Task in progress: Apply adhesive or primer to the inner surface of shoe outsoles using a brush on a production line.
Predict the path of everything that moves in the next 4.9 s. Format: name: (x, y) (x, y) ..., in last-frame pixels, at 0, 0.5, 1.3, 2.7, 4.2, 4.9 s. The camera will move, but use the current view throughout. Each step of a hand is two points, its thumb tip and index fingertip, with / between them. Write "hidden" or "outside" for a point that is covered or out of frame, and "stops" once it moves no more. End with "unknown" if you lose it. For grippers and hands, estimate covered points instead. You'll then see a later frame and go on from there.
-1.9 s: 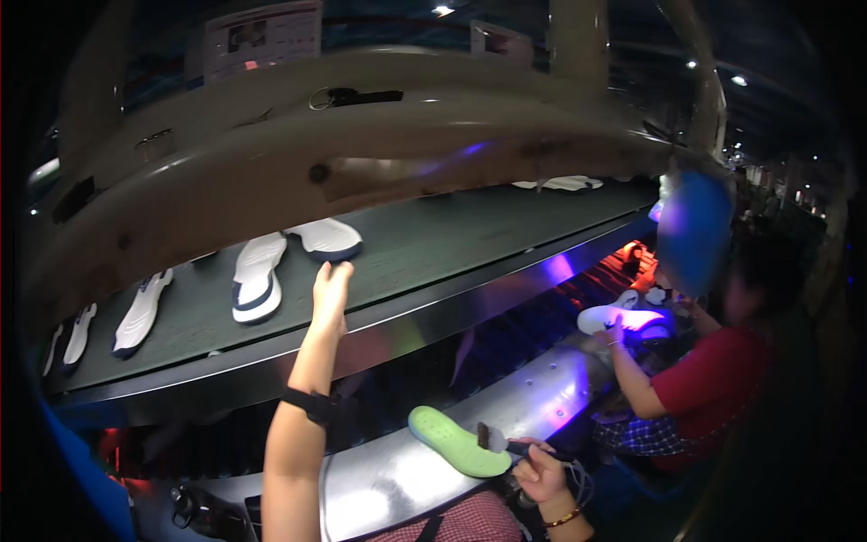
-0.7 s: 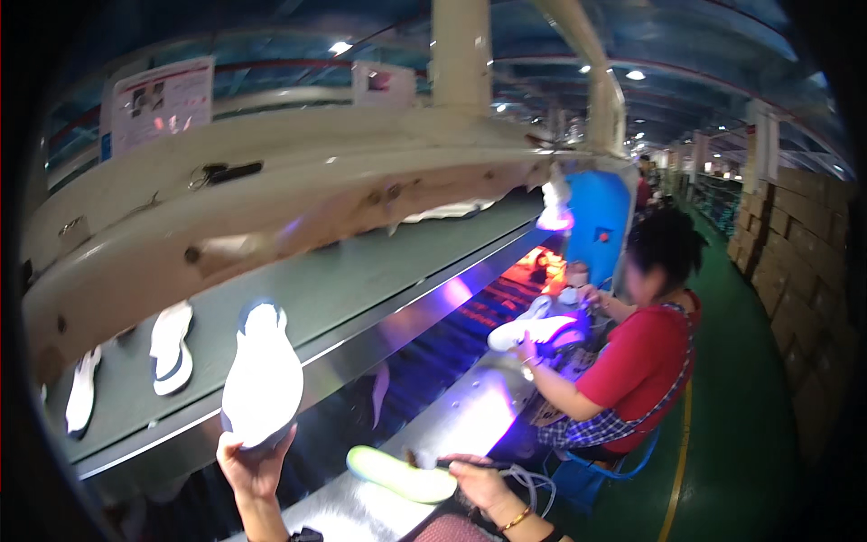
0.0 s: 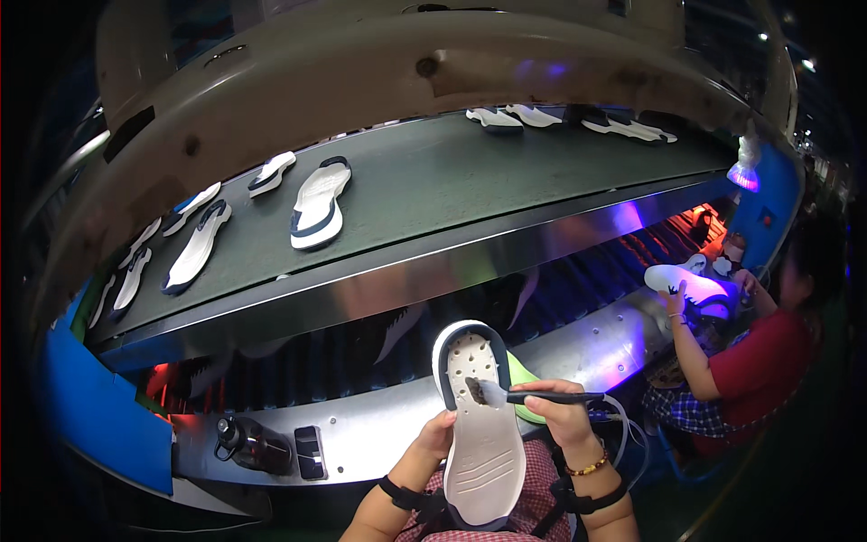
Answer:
stacked white and navy outsoles: (481, 427) (483, 433) (465, 427) (398, 394) (452, 323) (454, 324)
black-handled glue brush with tube: (526, 397) (505, 370) (492, 405) (512, 453) (536, 419) (531, 423)
left hand: (445, 417)/(480, 408) (419, 393)/(486, 382) (389, 397)/(440, 367) (312, 414)/(353, 335) (427, 407)/(471, 360) (399, 400)/(468, 357)
right hand: (528, 402)/(523, 386) (496, 376)/(490, 363) (489, 414)/(484, 400) (509, 467)/(497, 453) (536, 424)/(533, 408) (527, 431)/(520, 417)

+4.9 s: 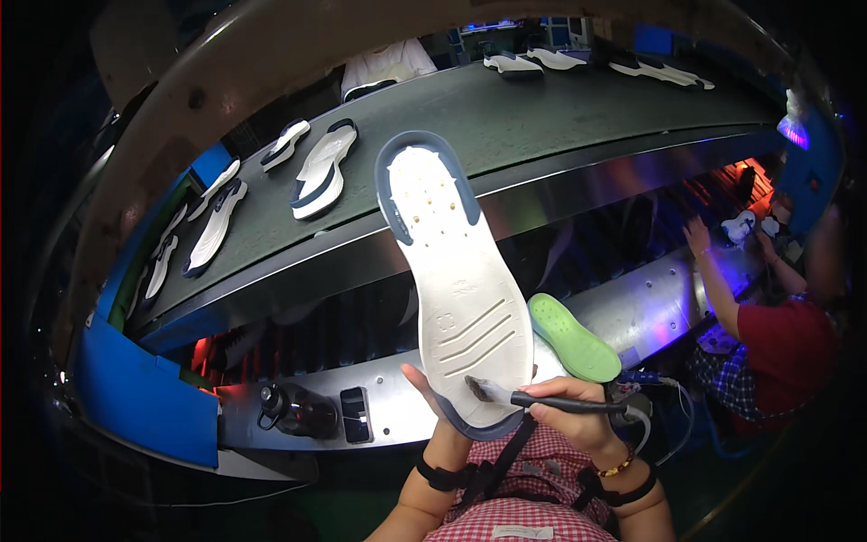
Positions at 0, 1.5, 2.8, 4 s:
stacked white and navy outsoles: (458, 287) (555, 367) (540, 382) (508, 352)
black-handled glue brush with tube: (538, 401) (575, 440) (616, 401) (539, 316)
left hand: (401, 369)/(478, 323) (504, 368)/(531, 375) (479, 374)/(498, 384) (457, 341)/(503, 324)
right hand: (533, 409)/(527, 393) (576, 450)/(556, 444) (614, 414)/(597, 410) (531, 320)/(527, 310)

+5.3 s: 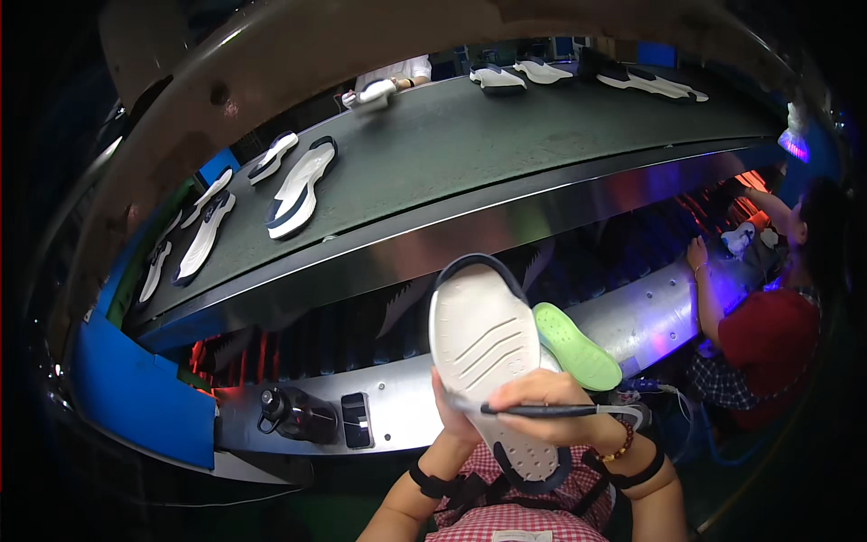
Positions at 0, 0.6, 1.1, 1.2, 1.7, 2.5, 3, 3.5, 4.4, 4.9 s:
stacked white and navy outsoles: (494, 366) (449, 342) (426, 341) (422, 337) (416, 335) (468, 295) (513, 306) (578, 355) (563, 381) (561, 370)
black-handled glue brush with tube: (518, 409) (539, 418) (561, 402) (552, 420) (583, 402) (567, 425) (568, 415) (586, 435) (616, 420) (627, 380)
left hand: (429, 369)/(483, 336) (390, 366)/(448, 317) (371, 367)/(442, 309) (373, 362)/(437, 305) (350, 352)/(412, 290) (435, 368)/(490, 338) (460, 367)/(512, 347) (542, 380)/(555, 358) (512, 384)/(526, 386) (485, 393)/(511, 382)
right hand: (514, 415)/(505, 400) (531, 432)/(518, 418) (550, 423)/(543, 404) (545, 433)/(535, 419) (571, 423)/(564, 405) (560, 435)/(550, 418) (565, 428)/(556, 410) (586, 448)/(569, 443) (619, 426)/(599, 425) (632, 390)/(617, 383)

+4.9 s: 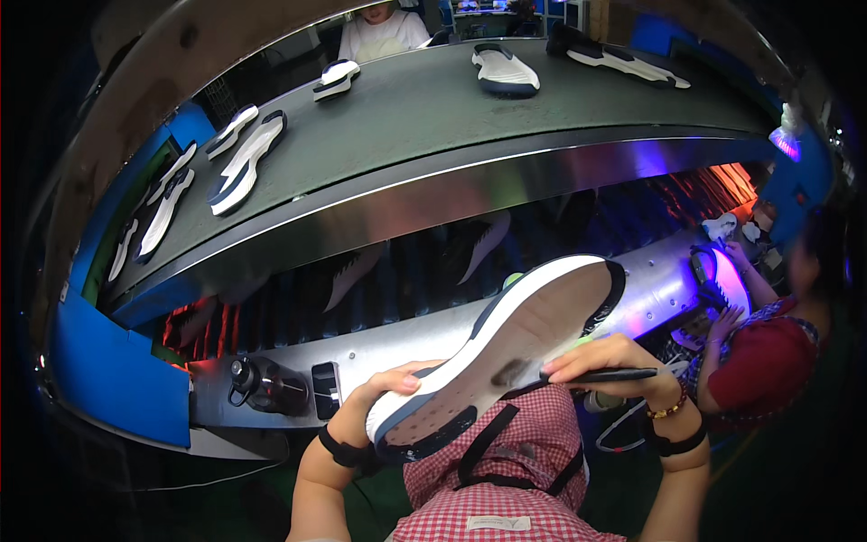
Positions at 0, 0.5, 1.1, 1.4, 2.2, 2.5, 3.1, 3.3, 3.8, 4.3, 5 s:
stacked white and navy outsoles: (499, 358) (485, 347) (504, 323) (495, 324) (497, 310) (428, 145) (376, 115) stops
black-handled glue brush with tube: (572, 375) (590, 363) (537, 349) (546, 313) (564, 375) (599, 348) (606, 358) (600, 357) stops
left hand: (409, 377)/(446, 367) (393, 373)/(432, 364) (454, 357)/(475, 340) (468, 361)/(482, 331) (449, 333)/(472, 325) (394, 161)/(434, 141) (526, 355)/(541, 357) (529, 360)/(544, 360) (545, 367)/(559, 363) (571, 371)/(585, 363) (622, 372)/(633, 361)
right hand: (577, 386)/(560, 378) (589, 375)/(574, 366) (517, 361)/(510, 359) (529, 317)/(527, 320) (578, 370)/(566, 363) (638, 340)/(615, 338) (637, 358)/(622, 354) (635, 357)/(618, 354) (634, 355)/(618, 352) (628, 353)/(618, 350) (630, 354)/(616, 344)

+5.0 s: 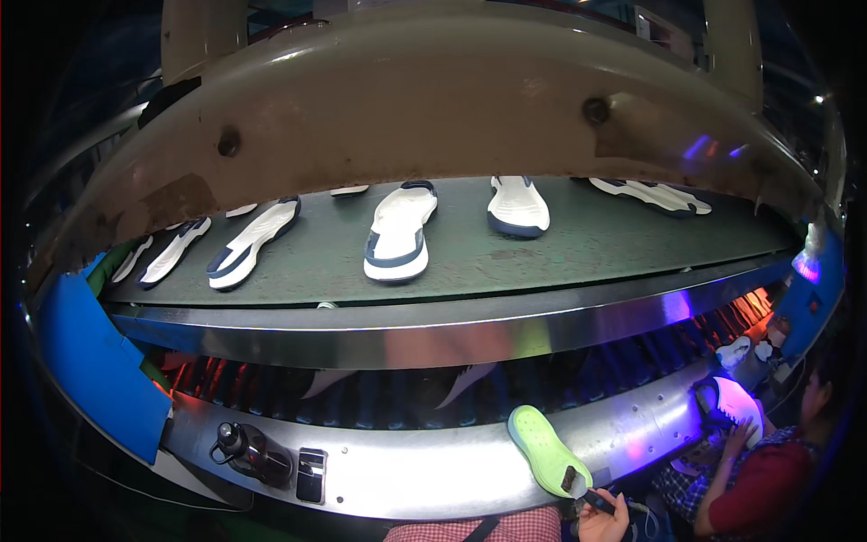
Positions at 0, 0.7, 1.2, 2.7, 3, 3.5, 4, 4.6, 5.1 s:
stacked white and navy outsoles: (518, 206) (518, 206) (518, 206) (518, 206) (557, 237) (534, 318) (496, 485) (506, 496) (507, 503)
black-handled glue brush with tube: (589, 495) (595, 477) (613, 463) (581, 474) (589, 480) (615, 470) (605, 489) (551, 469) (525, 457)
left hand: (607, 520)/(621, 508) (665, 476)/(679, 459) (639, 451)/(647, 433) (506, 257)/(497, 223) (553, 266)/(538, 267) (474, 390)/(483, 337) (467, 491)/(509, 460) (437, 454)/(498, 446) (440, 458)/(492, 446)
right hand: (621, 495)/(608, 486) (626, 476)/(605, 475) (650, 466)/(621, 458) (614, 478)/(593, 474) (621, 485)/(601, 481) (614, 480)/(624, 467) (604, 498)/(611, 479) (550, 474)/(547, 460) (515, 460)/(516, 447)

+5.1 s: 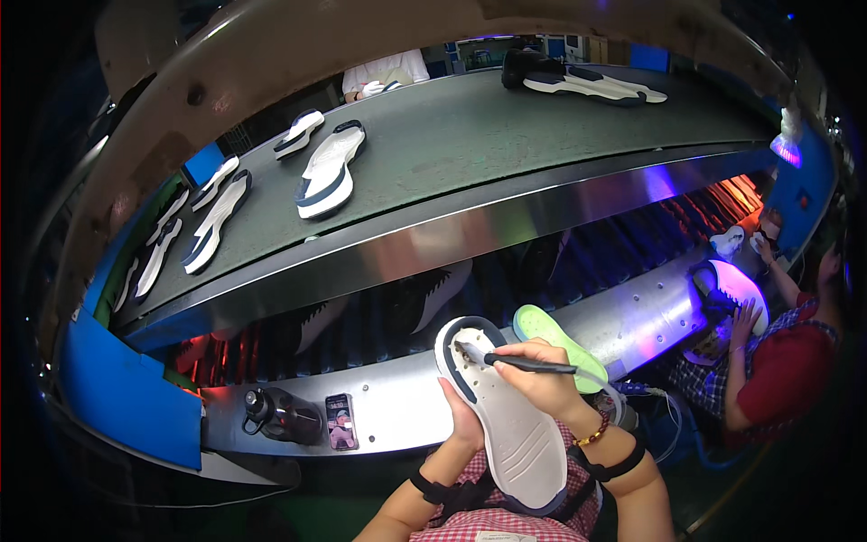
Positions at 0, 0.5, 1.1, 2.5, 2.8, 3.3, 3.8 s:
stacked white and navy outsoles: (505, 413) (464, 383) (493, 409) (429, 369) (430, 364) (438, 356) (494, 301)
black-handled glue brush with tube: (512, 360) (535, 461) (536, 398) (559, 438) (565, 418) (587, 413) (557, 420)
left hand: (436, 380)/(488, 360) (391, 366)/(453, 338) (411, 375)/(468, 343) (342, 379)/(368, 307) (346, 373)/(368, 303) (337, 368)/(387, 289) (444, 394)/(506, 351)
right hand: (503, 365)/(502, 351) (528, 466)/(519, 457) (523, 410)/(516, 392) (548, 446)/(540, 429) (555, 434)/(547, 418) (583, 426)/(575, 409) (558, 427)/(552, 412)

